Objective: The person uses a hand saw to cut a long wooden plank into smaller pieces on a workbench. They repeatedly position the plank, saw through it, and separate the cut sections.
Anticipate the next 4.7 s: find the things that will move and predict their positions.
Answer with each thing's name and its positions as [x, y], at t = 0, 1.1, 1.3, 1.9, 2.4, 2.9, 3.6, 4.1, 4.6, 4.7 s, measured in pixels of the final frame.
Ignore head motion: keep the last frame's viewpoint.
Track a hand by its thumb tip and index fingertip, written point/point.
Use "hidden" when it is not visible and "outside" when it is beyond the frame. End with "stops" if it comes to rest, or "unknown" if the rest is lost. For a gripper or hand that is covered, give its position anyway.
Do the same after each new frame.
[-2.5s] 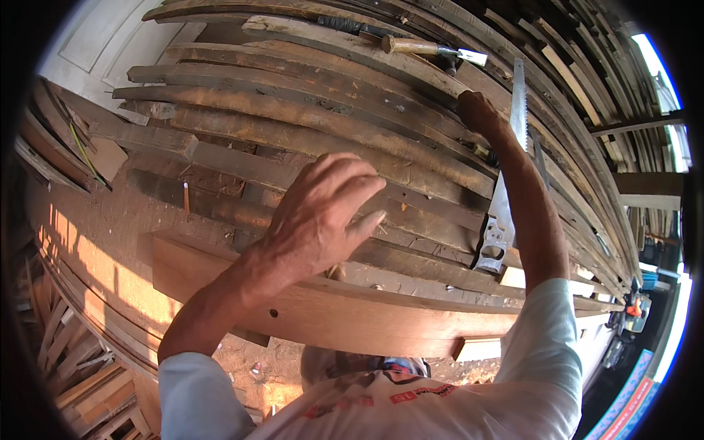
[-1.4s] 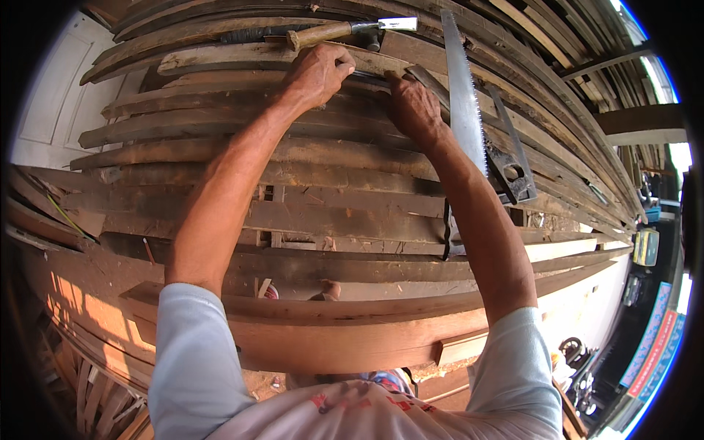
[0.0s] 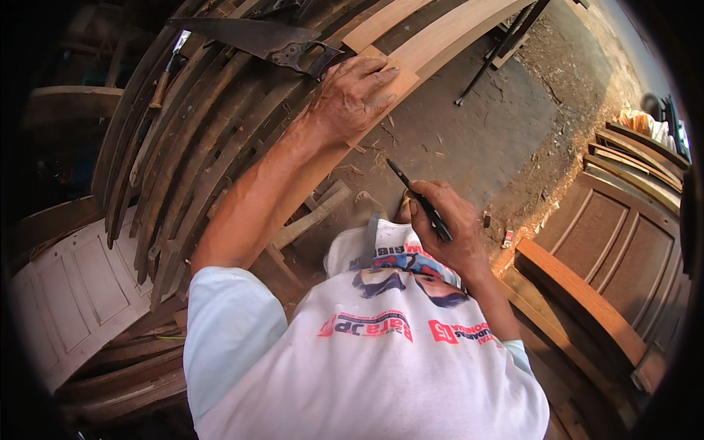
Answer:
thin black marking tool: [418, 198] [358, 165] [364, 172] [338, 162] [333, 155] [332, 155] [352, 171] [353, 173] [333, 164] [330, 155]
left hand: [389, 99]/[395, 71] [408, 93]/[410, 55] [409, 92]/[411, 54] [407, 95]/[411, 56] [403, 94]/[407, 56] [406, 95]/[409, 56] [403, 97]/[409, 57] [402, 95]/[409, 58] [396, 103]/[401, 64] [394, 101]/[401, 63]
right hand: [415, 205]/[414, 187] [358, 166]/[351, 147] [366, 174]/[359, 156] [348, 177]/[339, 158] [346, 189]/[339, 170] [346, 192]/[341, 177] [358, 206]/[349, 183] [355, 210]/[358, 196] [338, 205]/[334, 181] [337, 193]/[332, 169]

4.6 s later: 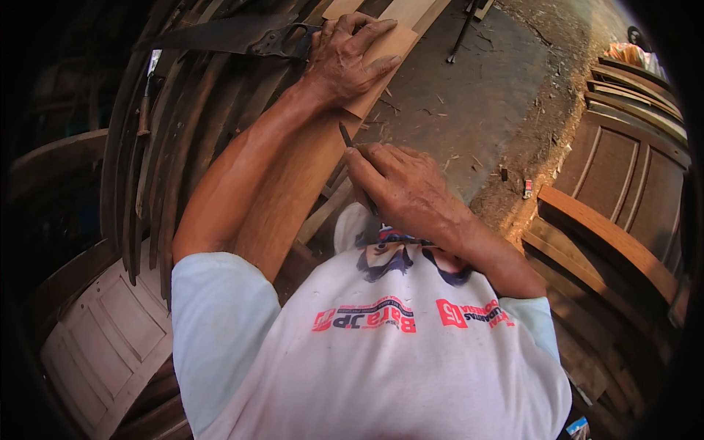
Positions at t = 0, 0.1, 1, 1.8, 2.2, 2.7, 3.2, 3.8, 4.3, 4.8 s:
flat reddish-brown wooden plank: [284, 203] [284, 203] [284, 203] [284, 203] [284, 203] [284, 203] [280, 191] [308, 169] [330, 100] [536, 21]
small wooden block: [376, 66] [377, 66] [375, 65] [355, 74] [192, 111] [173, 149] [166, 145] stops
thin black marking tool: [349, 141] [343, 132] [431, 162] [500, 135] [472, 47] [212, 77] [187, 66] [178, 74] [178, 74] hidden
dark hand saw with black handle: hidden hidden hidden hidden hidden [242, 5] [242, 5] [243, 11] outside [614, 23]
left hand: [396, 67]/[392, 26] [394, 65]/[392, 25] [386, 65]/[380, 24] [365, 112]/[336, 70] [206, 132]/[179, 127] [186, 155]/[167, 158] [287, 194]/[259, 173] [346, 204]/[288, 156] [336, 203]/[290, 131] [527, 82]/[487, 18]
right hand: [363, 184]/[354, 159] [358, 172]/[349, 147] [427, 170]/[431, 160] [491, 133]/[490, 123] [470, 54]/[458, 48] [235, 82]/[220, 76] [198, 77]/[190, 68] [268, 5]/[256, 3] outside [625, 61]/[620, 60]

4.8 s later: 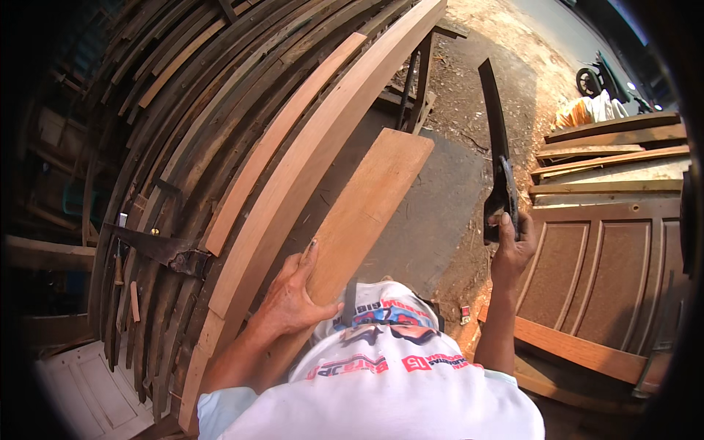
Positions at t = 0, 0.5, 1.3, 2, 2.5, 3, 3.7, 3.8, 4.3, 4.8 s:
flat reddish-brown wooden plank: [336, 253] [467, 161] [528, 108] [537, 97] [522, 60] [482, 26] [458, 24] [462, 21] [459, 14] [461, 8]
dark hand saw with black handle: [499, 154] [492, 179] [515, 92] [525, 82] [502, 59] [528, 55] [502, 28] [500, 29] [501, 26] [498, 23]
long thick pale wooden beam: [292, 165] [292, 165] [369, 74] [401, 93] [449, 35] stops
left hand: [336, 309]/[311, 243] [460, 194]/[456, 145] [386, 70]/[360, 57] [416, 109]/[408, 80] [524, 100]/[507, 64] [478, 61]/[467, 35] [454, 57]/[440, 32] [466, 50]/[453, 26] [468, 26]/[462, 17] [467, 10]/[460, 14]
right hand: [505, 215]/[503, 211] [520, 165]/[506, 171] [545, 98]/[540, 100] [556, 82]/[547, 87] [533, 51]/[524, 59] [543, 52]/[541, 56] [527, 41]/[522, 38] [525, 43]/[520, 40] [527, 40]/[522, 36] [525, 38]/[519, 33]

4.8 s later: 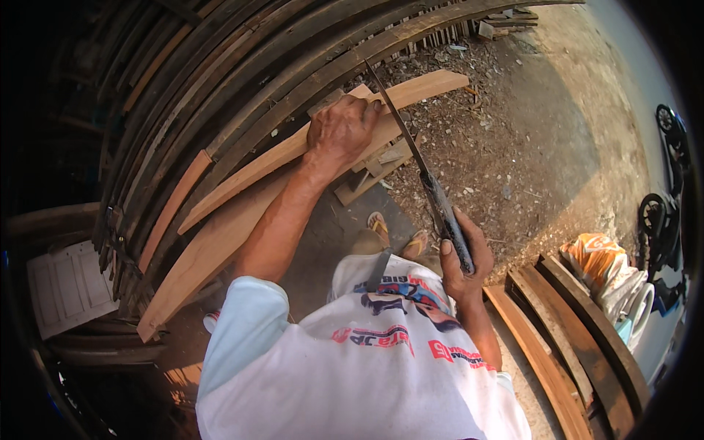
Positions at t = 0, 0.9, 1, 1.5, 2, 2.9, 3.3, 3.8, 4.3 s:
flat reddish-brown wooden plank: [303, 143] [302, 139] [298, 141] [299, 142] [293, 132] [286, 132] [279, 140] stops
dark hand saw with black handle: [421, 167] [411, 161] [411, 162] [417, 167] [394, 117] [379, 80] [407, 143] [413, 150] [394, 111]
left hand: [379, 107]/[365, 112] [378, 103]/[363, 109] [377, 103]/[363, 107] [377, 101]/[361, 104] [369, 84]/[351, 95] [373, 83]/[351, 84] [365, 105]/[346, 91] [363, 102]/[344, 81] [369, 101]/[351, 85]
right hand: [442, 241]/[457, 210] [428, 238]/[444, 207] [430, 241]/[445, 208] [433, 234]/[447, 203] [412, 182]/[423, 152] [388, 122]/[400, 99] [426, 205]/[437, 175] [421, 200]/[434, 169] [409, 166]/[421, 140]

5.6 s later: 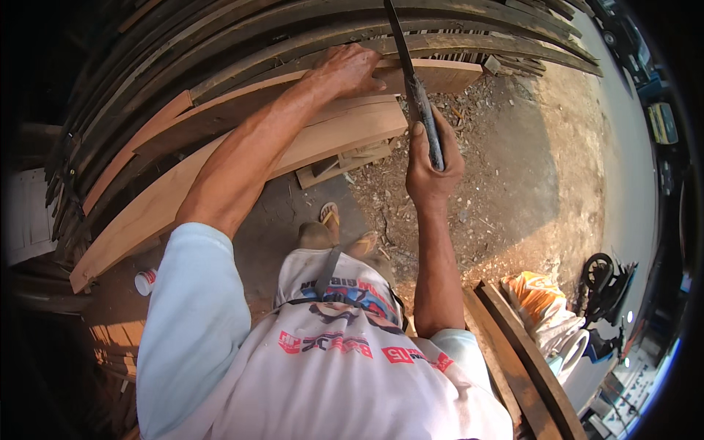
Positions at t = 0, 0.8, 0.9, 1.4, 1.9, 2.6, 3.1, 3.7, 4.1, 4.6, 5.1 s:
dark hand saw with black handle: [412, 79] [409, 76] [401, 51] [409, 91] [421, 129] [406, 63] [415, 109] [414, 97] [416, 117] [403, 56] [404, 64]
left hand: [379, 93]/[364, 72] [376, 90]/[360, 72] [377, 86]/[361, 69] [372, 85]/[357, 67] [373, 81]/[360, 63] [380, 85]/[368, 63] [373, 79]/[361, 60] [381, 81]/[370, 63] [375, 78]/[364, 61] [380, 80]/[370, 60] [377, 76]/[364, 57]
right hand: [413, 140]/[427, 122] [417, 138]/[428, 121] [411, 103]/[422, 87] [418, 135]/[429, 118] [428, 173]/[439, 153] [413, 97]/[423, 83] [426, 156]/[437, 137] [424, 138]/[433, 123] [427, 161]/[434, 144] [417, 114]/[427, 99] [417, 116]/[429, 101]

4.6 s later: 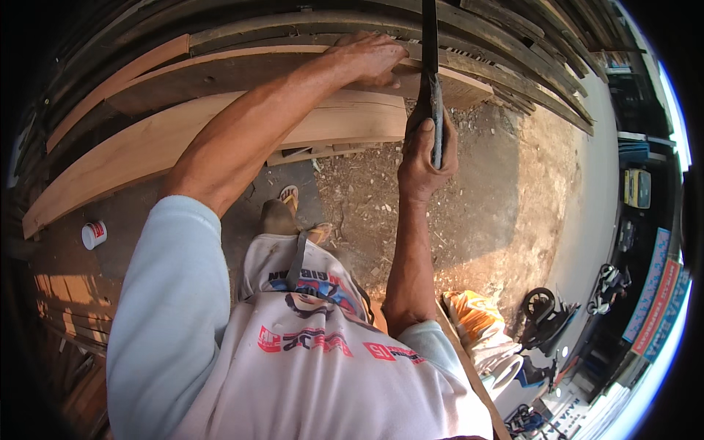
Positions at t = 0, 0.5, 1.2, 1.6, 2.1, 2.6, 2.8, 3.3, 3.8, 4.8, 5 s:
dark hand saw with black handle: [431, 75] [430, 83] [450, 172] [430, 163] [427, 102] [428, 94] [435, 164] [429, 87] [425, 61] [426, 83] [441, 163]
left hand: [394, 88]/[389, 64] [390, 82]/[383, 58] [372, 71]/[375, 37] [375, 88]/[375, 53] [376, 88]/[375, 56] [379, 87]/[375, 57] [383, 93]/[378, 65] [389, 93]/[383, 69] [389, 94]/[382, 75] stops
right hand: [427, 136]/[438, 123] [426, 138]/[439, 125] [440, 243]/[455, 224] [428, 232]/[443, 211] [419, 167]/[438, 148] [427, 148]/[438, 134] [438, 208]/[444, 190] [437, 126]/[442, 119] [433, 100]/[433, 101] [435, 130]/[439, 125] [441, 191]/[446, 177]

